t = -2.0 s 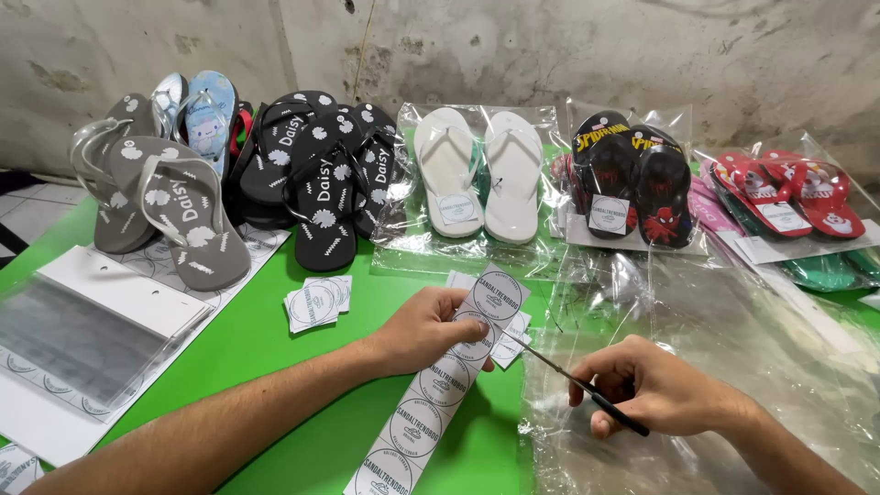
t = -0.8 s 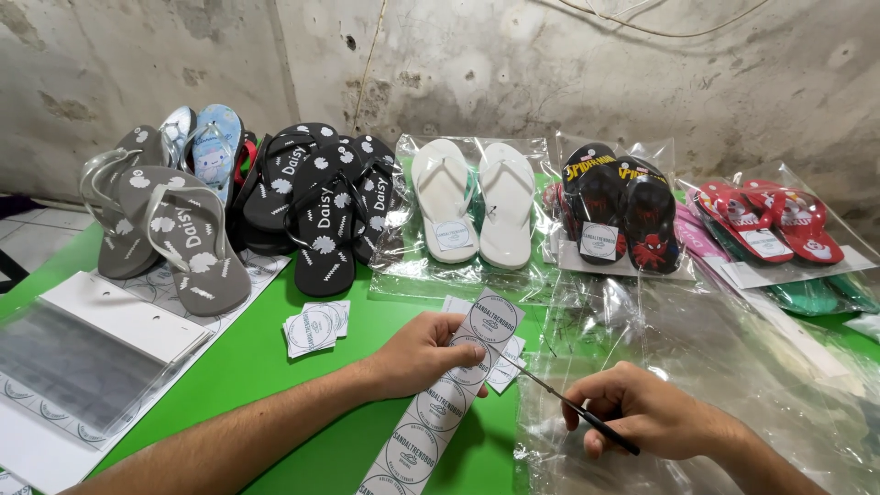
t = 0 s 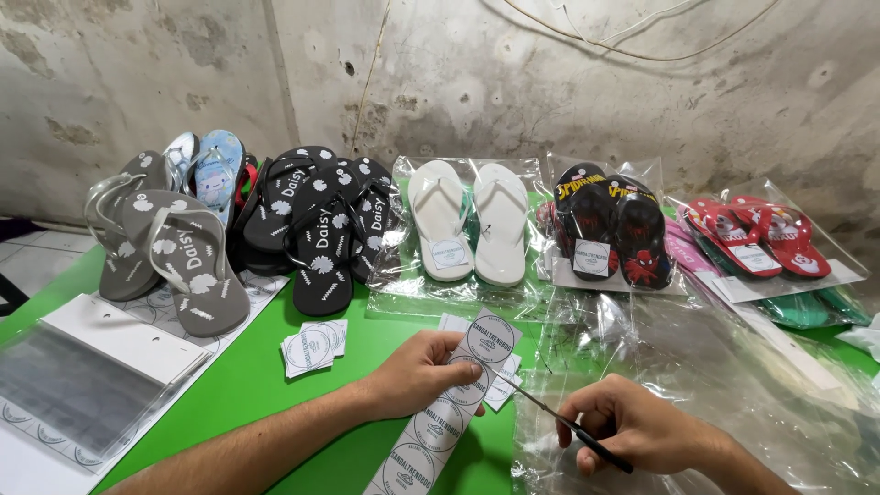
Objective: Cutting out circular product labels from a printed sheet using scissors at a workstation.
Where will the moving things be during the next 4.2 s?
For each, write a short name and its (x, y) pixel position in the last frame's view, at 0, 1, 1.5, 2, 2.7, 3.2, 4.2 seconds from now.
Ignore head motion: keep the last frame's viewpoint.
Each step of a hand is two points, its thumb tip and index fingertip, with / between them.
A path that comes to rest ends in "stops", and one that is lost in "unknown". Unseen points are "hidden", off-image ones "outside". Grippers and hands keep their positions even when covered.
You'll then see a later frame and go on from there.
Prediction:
strip of printed round labels: (443, 412) (455, 393) (458, 390) (460, 389) (458, 389) (444, 405) (432, 430)
right hand: (566, 471)/(568, 453) (568, 460)/(572, 454) (565, 463)/(567, 451) (564, 460)/(565, 452) (578, 449)/(565, 449) (565, 453)/(553, 448) (556, 467)/(556, 452)

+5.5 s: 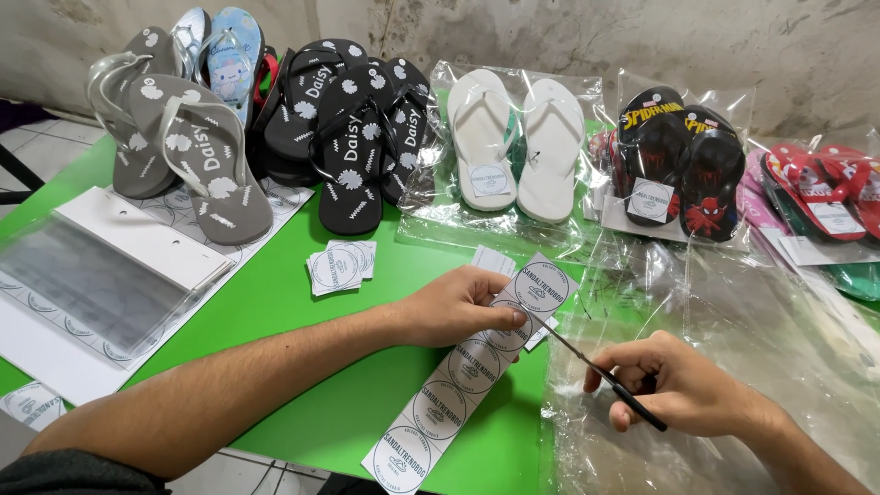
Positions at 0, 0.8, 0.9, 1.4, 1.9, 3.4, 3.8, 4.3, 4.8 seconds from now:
single printed label: (542, 286) (545, 289) (545, 289) (554, 283) (552, 285) (554, 286) (558, 296) (555, 289) (560, 286)
left hand: (523, 319)/(530, 325) (523, 322)/(529, 329) (526, 322)/(527, 329) (525, 308)/(498, 319) (524, 308)/(495, 319) (525, 313)/(493, 321) (524, 318)/(495, 324) (527, 319)/(493, 323) (526, 312)/(507, 321)
right hand: (594, 420)/(589, 401) (598, 412)/(584, 396) (599, 415)/(585, 397) (603, 402)/(589, 392) (597, 418)/(595, 397) (597, 415)/(596, 398) (598, 421)/(596, 399) (596, 415)/(595, 400) (598, 413)/(600, 397)

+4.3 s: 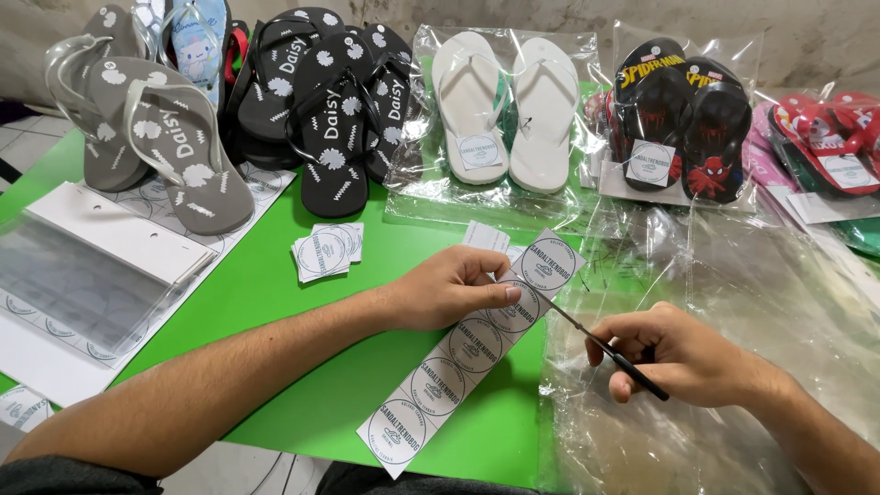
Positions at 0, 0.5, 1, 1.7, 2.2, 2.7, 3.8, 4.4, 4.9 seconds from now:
black-handled scissors: (606, 348) (609, 345) (608, 349) (606, 348) (606, 348) (603, 349) (603, 327) (614, 306) (604, 320)
strip of printed round labels: (472, 349) (477, 344) (478, 353) (477, 353) (476, 354) (476, 356) (465, 356) (466, 321) (475, 310)
single printed label: (549, 263) (554, 260) (554, 266) (550, 265) (549, 266) (552, 269) (552, 296) stops
left hand: (520, 295)/(485, 302) (519, 288)/(500, 299) (516, 291)/(495, 301) (517, 294)/(494, 302) (517, 292)/(493, 302) (517, 296)/(498, 305) (516, 306)/(500, 299) (505, 282)/(505, 264) (498, 262)/(512, 257)
right hand: (596, 390)/(595, 374) (598, 388)/(600, 371) (598, 394)/(597, 374) (597, 394)/(598, 372) (595, 392)/(595, 373) (591, 392)/(595, 374) (598, 364)/(600, 356) (599, 356)/(585, 306) (599, 359)/(591, 321)

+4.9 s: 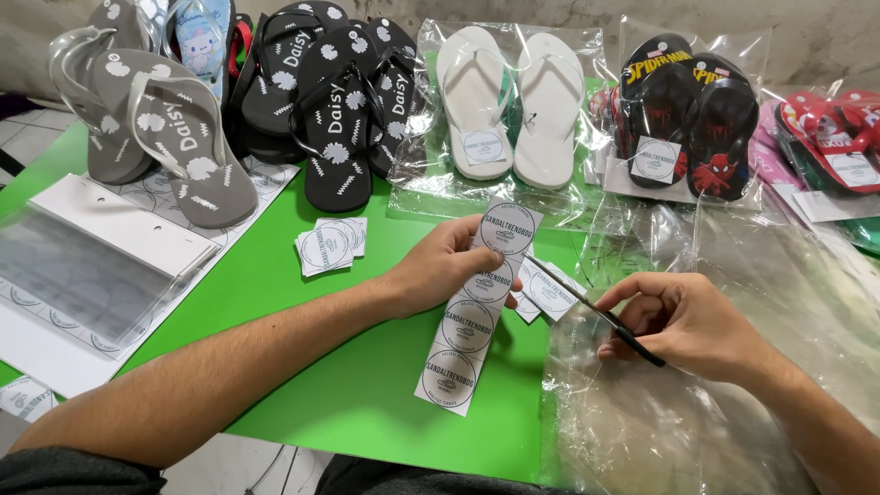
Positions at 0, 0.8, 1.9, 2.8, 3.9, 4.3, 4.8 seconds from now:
left hand: (502, 257)/(516, 252) (506, 264)/(514, 251) (505, 273)/(508, 272) (519, 279)/(527, 278) (520, 279)/(527, 276) (519, 281)/(522, 283) (519, 279)/(522, 282)
right hand: (602, 355)/(594, 317) (606, 355)/(607, 331) (610, 369)/(612, 338) (609, 369)/(607, 338) stops

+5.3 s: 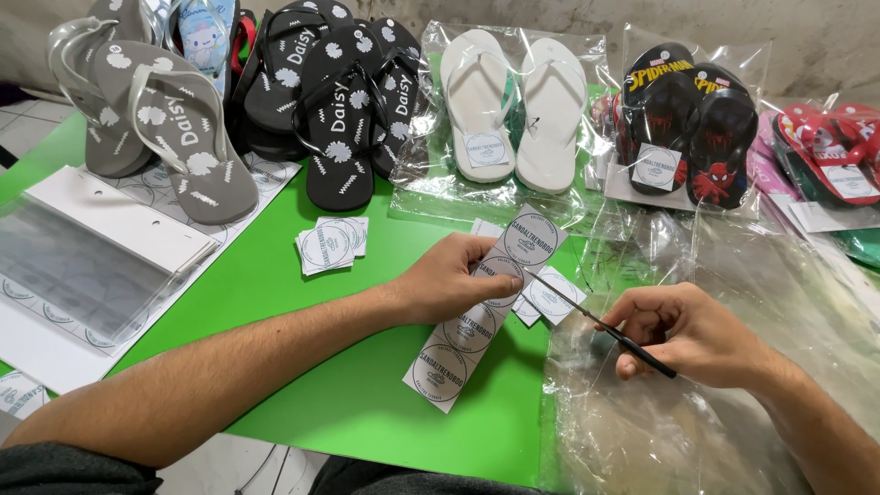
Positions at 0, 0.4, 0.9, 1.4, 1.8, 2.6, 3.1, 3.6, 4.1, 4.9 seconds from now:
left hand: (520, 282)/(525, 283) (521, 284)/(521, 286) (518, 276)/(519, 282) (521, 278)/(501, 293) (519, 281)/(508, 293) (518, 276)/(521, 285) (519, 280)/(511, 294) (521, 284)/(511, 298) (521, 281)/(507, 297) (519, 281)/(479, 287)

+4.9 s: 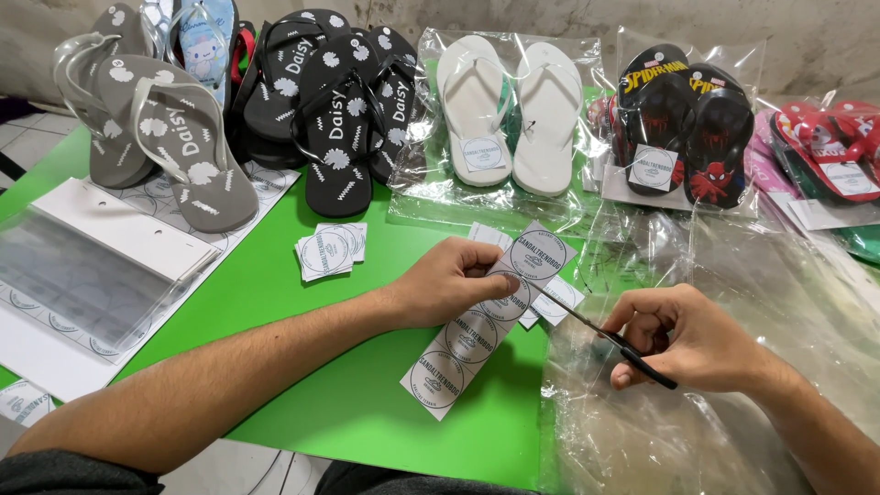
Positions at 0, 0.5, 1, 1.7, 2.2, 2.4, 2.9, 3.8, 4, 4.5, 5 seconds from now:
right hand: (607, 384)/(609, 351) (604, 382)/(608, 349) (609, 384)/(608, 350) (609, 383)/(608, 349) (606, 385)/(607, 353) (606, 388)/(607, 353) (606, 386)/(607, 351) (606, 388)/(609, 353) (603, 388)/(605, 352) (601, 390)/(599, 351) (603, 394)/(591, 351)

